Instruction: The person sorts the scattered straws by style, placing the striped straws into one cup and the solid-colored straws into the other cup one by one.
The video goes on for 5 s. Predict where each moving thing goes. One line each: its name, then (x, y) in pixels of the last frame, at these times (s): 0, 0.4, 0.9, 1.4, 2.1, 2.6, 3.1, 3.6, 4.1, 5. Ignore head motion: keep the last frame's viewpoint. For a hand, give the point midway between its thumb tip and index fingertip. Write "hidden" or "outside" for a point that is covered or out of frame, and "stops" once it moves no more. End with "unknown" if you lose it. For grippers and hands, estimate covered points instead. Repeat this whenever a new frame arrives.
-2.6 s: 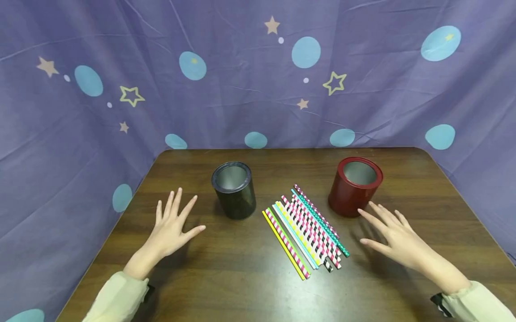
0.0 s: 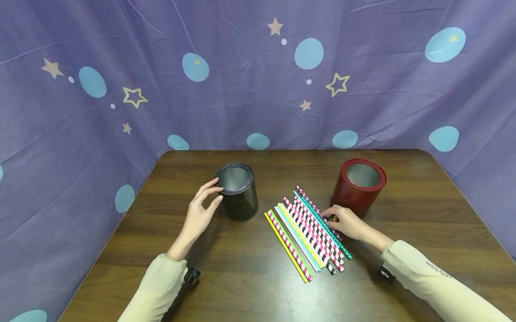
purple polka-dot straw: (318, 212) (319, 211) (318, 208) (311, 200) (301, 189) (288, 181) (275, 170) (269, 161) (269, 149) (253, 146)
right hand: (318, 220) (316, 219) (316, 216) (310, 210) (302, 200) (290, 193) (277, 187) (268, 179) (258, 168) (242, 162)

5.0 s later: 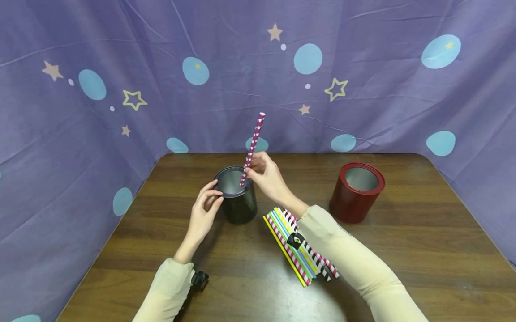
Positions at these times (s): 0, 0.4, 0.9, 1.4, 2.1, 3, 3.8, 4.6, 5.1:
purple polka-dot straw: (252, 149) (244, 184) stops
right hand: (241, 165) (239, 167) (249, 175) (260, 182) (275, 196) (298, 210) (307, 216) stops

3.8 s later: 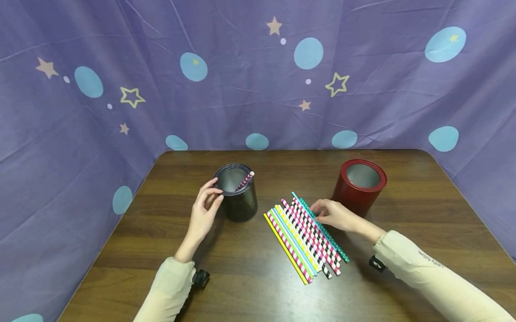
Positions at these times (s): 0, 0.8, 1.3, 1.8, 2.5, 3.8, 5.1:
green polka-dot straw: (323, 229) (323, 229) (324, 229) (324, 230) (325, 230) (326, 226) (305, 211)
right hand: (308, 214) (308, 217) (307, 218) (308, 218) (309, 218) (309, 215) (292, 198)

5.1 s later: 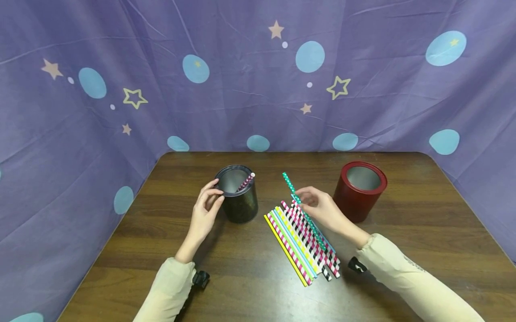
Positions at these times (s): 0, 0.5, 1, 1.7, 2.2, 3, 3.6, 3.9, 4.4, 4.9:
green polka-dot straw: (305, 213) (292, 204) (281, 196) (272, 181) (273, 170) (265, 167) (258, 170) (248, 180) stops
right hand: (292, 200) (282, 191) (274, 183) (269, 175) (270, 166) (263, 165) (256, 166) (255, 168) (264, 177) (270, 188)

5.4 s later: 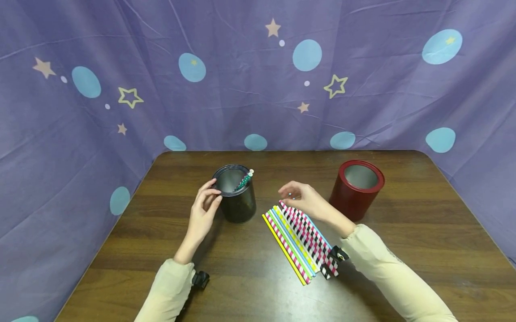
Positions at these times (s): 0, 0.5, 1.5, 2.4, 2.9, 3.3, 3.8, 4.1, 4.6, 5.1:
right hand: (275, 198) (284, 202) (299, 215) (301, 219) (300, 221) (299, 220) (298, 220) (298, 220) (299, 218) (300, 214)

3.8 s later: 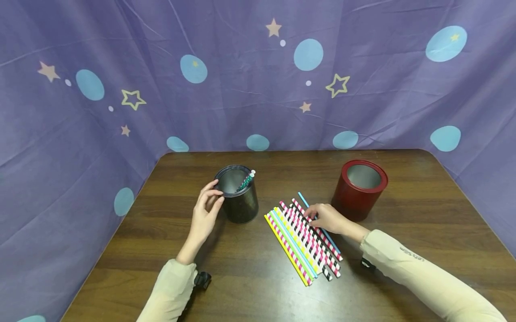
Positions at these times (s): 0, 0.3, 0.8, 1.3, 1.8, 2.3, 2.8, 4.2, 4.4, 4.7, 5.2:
pink and white striped straw: (317, 229) (317, 229) (317, 226) (317, 225) (316, 222) (313, 216) (308, 212) (289, 195) (286, 193) (284, 184) (280, 174)
right hand: (301, 220) (300, 220) (301, 218) (302, 215) (302, 211) (302, 205) (298, 200) (286, 189) (283, 186) (280, 180) (279, 171)

